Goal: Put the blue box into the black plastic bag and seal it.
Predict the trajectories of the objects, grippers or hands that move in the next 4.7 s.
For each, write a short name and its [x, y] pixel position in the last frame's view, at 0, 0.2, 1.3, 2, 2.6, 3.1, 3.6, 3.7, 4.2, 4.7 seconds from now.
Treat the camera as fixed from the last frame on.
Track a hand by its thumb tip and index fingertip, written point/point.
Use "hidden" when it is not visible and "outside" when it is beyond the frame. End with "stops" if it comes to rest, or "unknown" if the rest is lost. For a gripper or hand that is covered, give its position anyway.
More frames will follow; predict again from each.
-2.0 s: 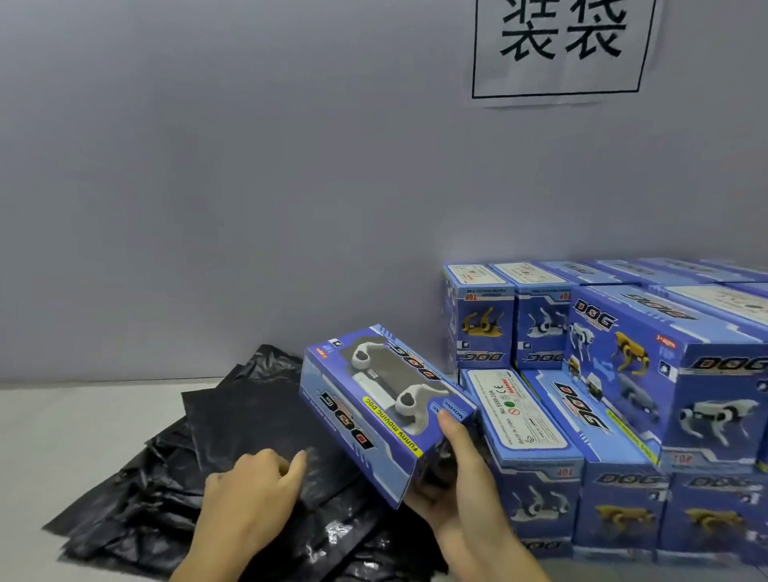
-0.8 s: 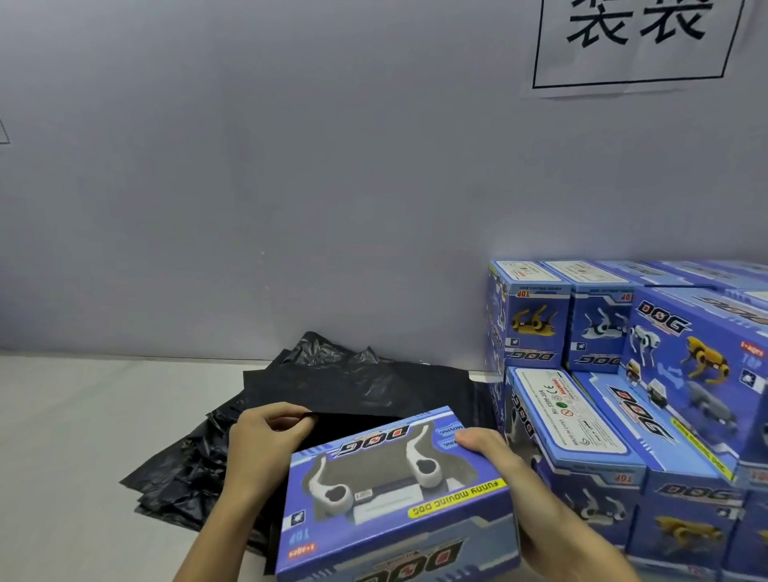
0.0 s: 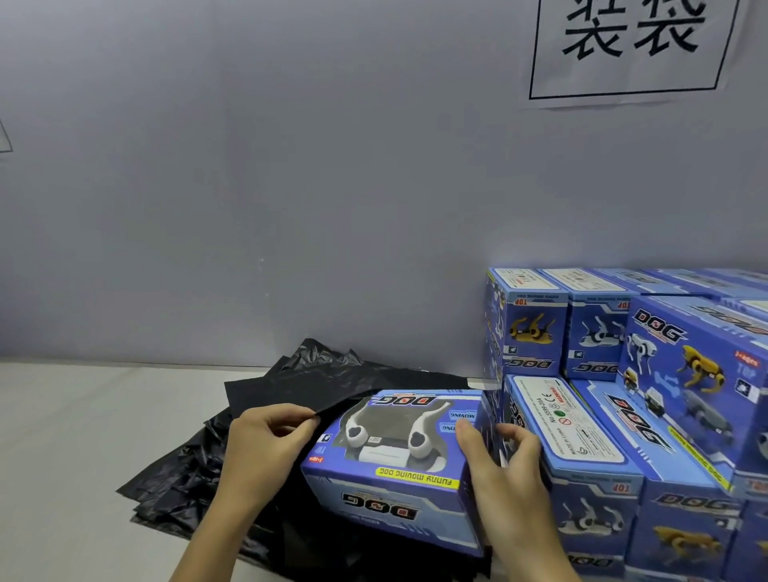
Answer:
blue toy dog box: [402, 466] [406, 460] [396, 451] [407, 473] hidden hidden hidden hidden hidden hidden
black plastic mailer bag: [318, 396] [298, 394] [321, 360] [365, 390] [378, 410] [367, 441] [366, 452] [365, 453] [362, 441] [346, 435]
left hand: [312, 422]/[322, 423] [325, 420]/[335, 413] [335, 391]/[351, 405] [359, 399]/[379, 414] [377, 436]/[384, 440] [341, 426]/[295, 399] [322, 481]/[341, 485] [309, 480]/[335, 486] [293, 495]/[318, 501] [248, 452]/[280, 434]
right hand: [459, 415]/[491, 427] [447, 427]/[496, 428] [426, 462]/[426, 449] [416, 443]/[419, 434] [397, 450]/[387, 438] [436, 452]/[400, 459] [447, 458]/[408, 453] [452, 465]/[408, 458] [486, 508]/[412, 471] [382, 524]/[370, 462]

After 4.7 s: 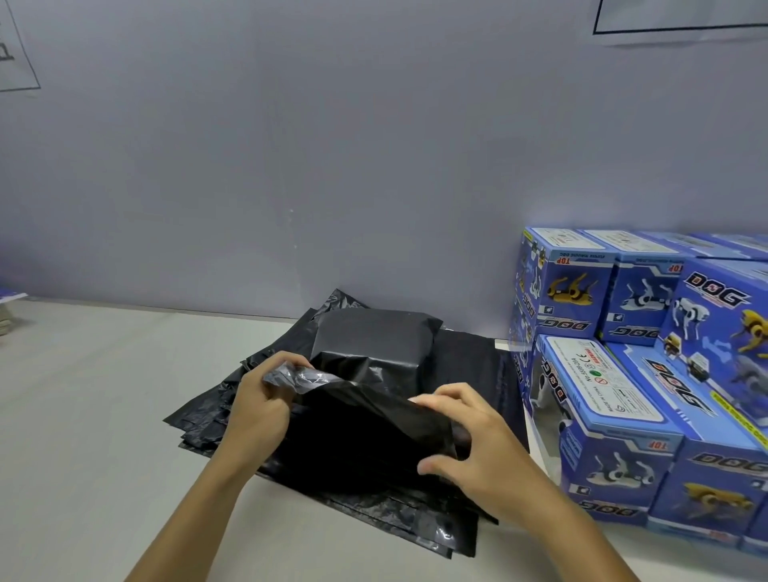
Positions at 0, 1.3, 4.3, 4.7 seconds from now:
black plastic mailer bag: [374, 384] [391, 395] hidden hidden
left hand: [285, 392]/[317, 376] [329, 385]/[323, 377] unknown
right hand: [414, 463]/[404, 408] [453, 400]/[462, 392] outside [692, 287]/[696, 275]

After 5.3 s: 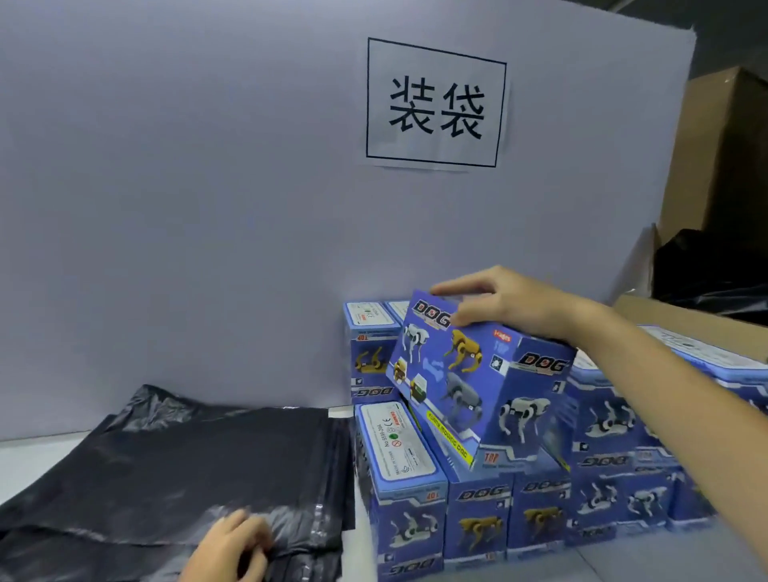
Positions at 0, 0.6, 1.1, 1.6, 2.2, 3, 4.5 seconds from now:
blue toy dog box: [480, 378] [251, 502] [215, 478] [276, 445] [274, 446] [273, 440] [252, 518]
black plastic mailer bag: [192, 474] [192, 474] [192, 474] [192, 474] [140, 499] [163, 515] [149, 459]
left hand: [277, 538]/[273, 556] [190, 474]/[246, 470] [169, 475]/[202, 454] [216, 486]/[232, 460] [191, 504]/[153, 562] [199, 541]/[214, 520] [149, 489]/[158, 467]
right hand: [447, 324]/[423, 299] [267, 454]/[275, 392] [308, 458]/[310, 445] [317, 459]/[289, 455] [316, 454]/[291, 453] [335, 443]/[297, 450] [296, 467]/[332, 459]

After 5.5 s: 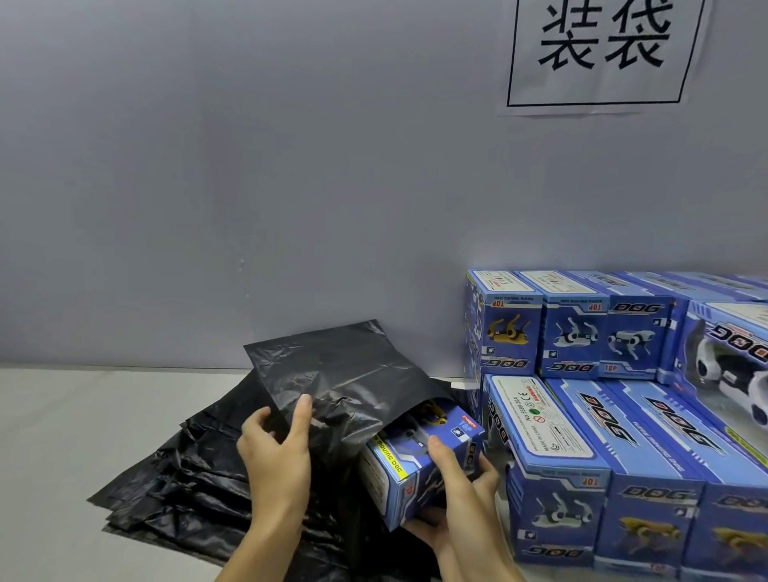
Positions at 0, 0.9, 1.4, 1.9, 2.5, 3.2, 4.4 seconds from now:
black plastic mailer bag: [342, 390] [351, 406] [366, 402] [382, 408] [354, 449] [343, 460] [341, 441]
left hand: [306, 394]/[277, 404] [356, 410]/[374, 419] [378, 440]/[387, 455] [392, 471]/[392, 468] [302, 425]/[297, 398] [289, 473]/[322, 475] [258, 416]/[270, 419]
right hand: [423, 440]/[454, 439] [411, 451]/[442, 436] [386, 442]/[435, 426] [410, 468]/[427, 428] [440, 491]/[400, 498] [431, 482]/[405, 493] [427, 448]/[417, 460]

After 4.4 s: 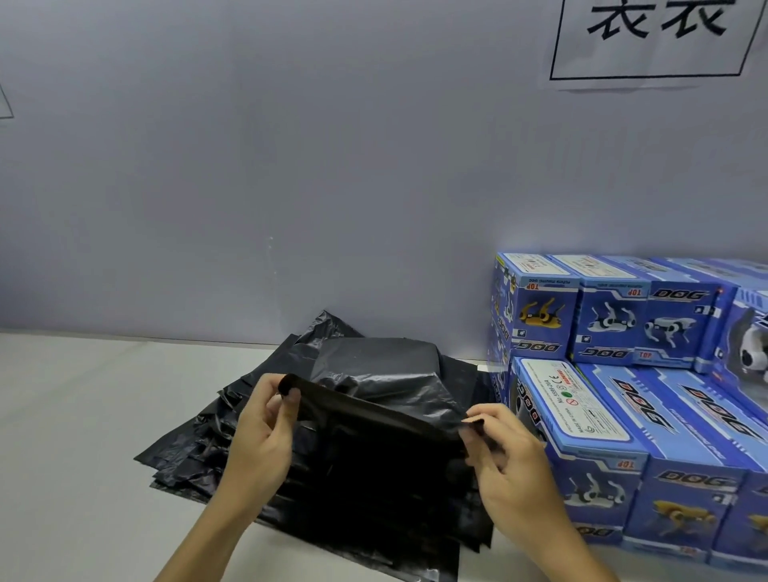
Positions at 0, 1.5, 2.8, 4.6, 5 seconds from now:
black plastic mailer bag: [378, 414] [384, 427] [436, 381] hidden hidden
left hand: [296, 388]/[308, 391] [343, 404]/[340, 422] [368, 391]/[386, 390] unknown
right hand: [461, 425]/[451, 435] [431, 444]/[435, 411] [508, 387]/[519, 364] unknown

